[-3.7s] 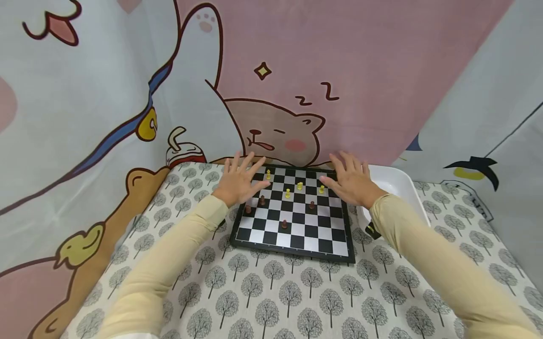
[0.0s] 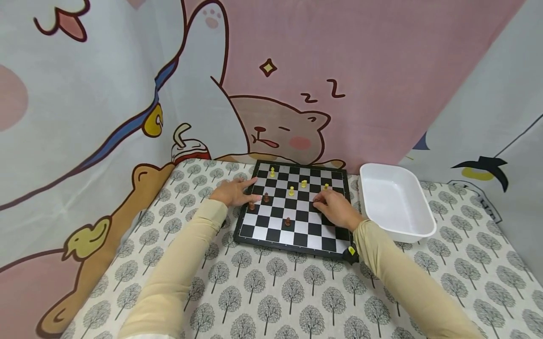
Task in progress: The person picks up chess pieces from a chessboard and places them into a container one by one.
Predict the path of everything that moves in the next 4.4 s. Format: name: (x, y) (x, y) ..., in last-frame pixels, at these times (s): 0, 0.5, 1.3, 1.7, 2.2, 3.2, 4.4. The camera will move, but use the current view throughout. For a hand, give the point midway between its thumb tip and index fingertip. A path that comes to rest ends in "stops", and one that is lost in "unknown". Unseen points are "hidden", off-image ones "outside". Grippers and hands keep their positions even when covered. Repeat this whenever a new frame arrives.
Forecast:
brown chess pawn: (316, 201) (319, 197) (322, 195) (326, 192) (336, 186) (363, 174) (380, 171)
right hand: (320, 203) (323, 199) (327, 198) (332, 194) (341, 189) (369, 177) (386, 175)

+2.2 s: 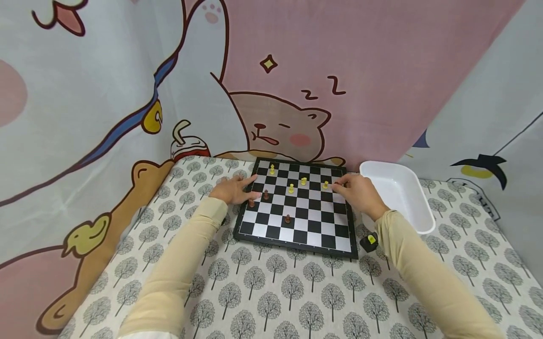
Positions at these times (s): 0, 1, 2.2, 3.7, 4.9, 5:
brown chess pawn: (336, 184) (363, 171) (380, 168) (380, 180) (378, 184) (378, 184)
right hand: (341, 186) (369, 174) (386, 173) (387, 182) (390, 177) (391, 176)

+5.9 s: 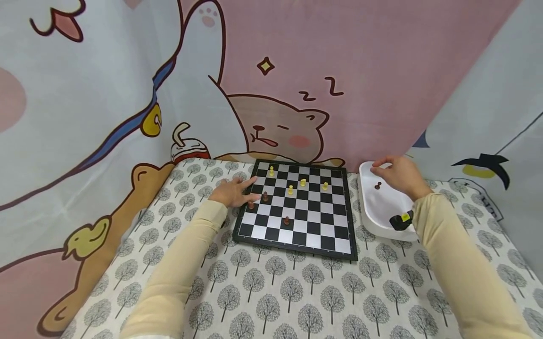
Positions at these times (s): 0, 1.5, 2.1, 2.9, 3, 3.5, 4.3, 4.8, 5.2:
right hand: (379, 168) (316, 187) (299, 201) (290, 212) (291, 213) (290, 217) stops

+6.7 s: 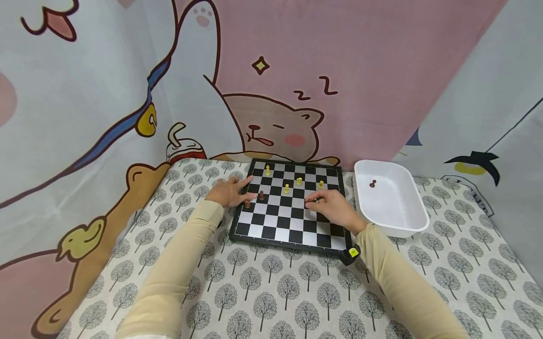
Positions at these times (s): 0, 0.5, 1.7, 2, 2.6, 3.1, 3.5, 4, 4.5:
brown chess pawn: (306, 202) (313, 198) (343, 180) (350, 177) (366, 176) (370, 174) (369, 175) (369, 179) (366, 182)
right hand: (312, 205) (317, 200) (347, 181) (355, 178) (370, 177) (375, 175) (373, 176) (374, 180) (372, 183)

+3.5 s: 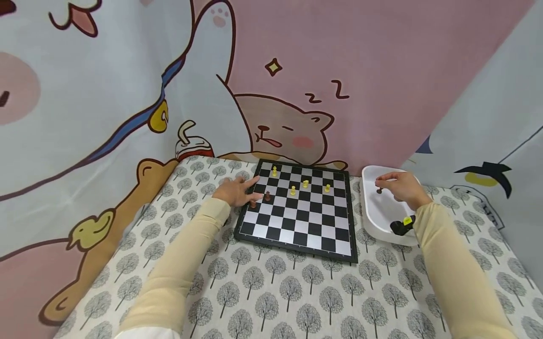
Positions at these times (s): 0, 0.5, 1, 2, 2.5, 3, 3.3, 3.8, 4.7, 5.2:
brown chess pawn: (378, 181) (377, 184) (374, 187) (373, 193) stops
right hand: (381, 181) (382, 186) (380, 189) (381, 186) (378, 180) (371, 177) (363, 178) (354, 179) (337, 184) (321, 189)

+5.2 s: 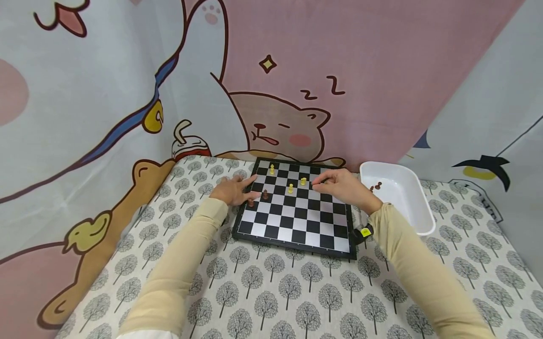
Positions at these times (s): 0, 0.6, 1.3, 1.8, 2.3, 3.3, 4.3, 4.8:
right hand: (318, 186) (305, 190) (281, 199) (269, 202) (261, 204) (256, 205) (255, 207) (255, 210)

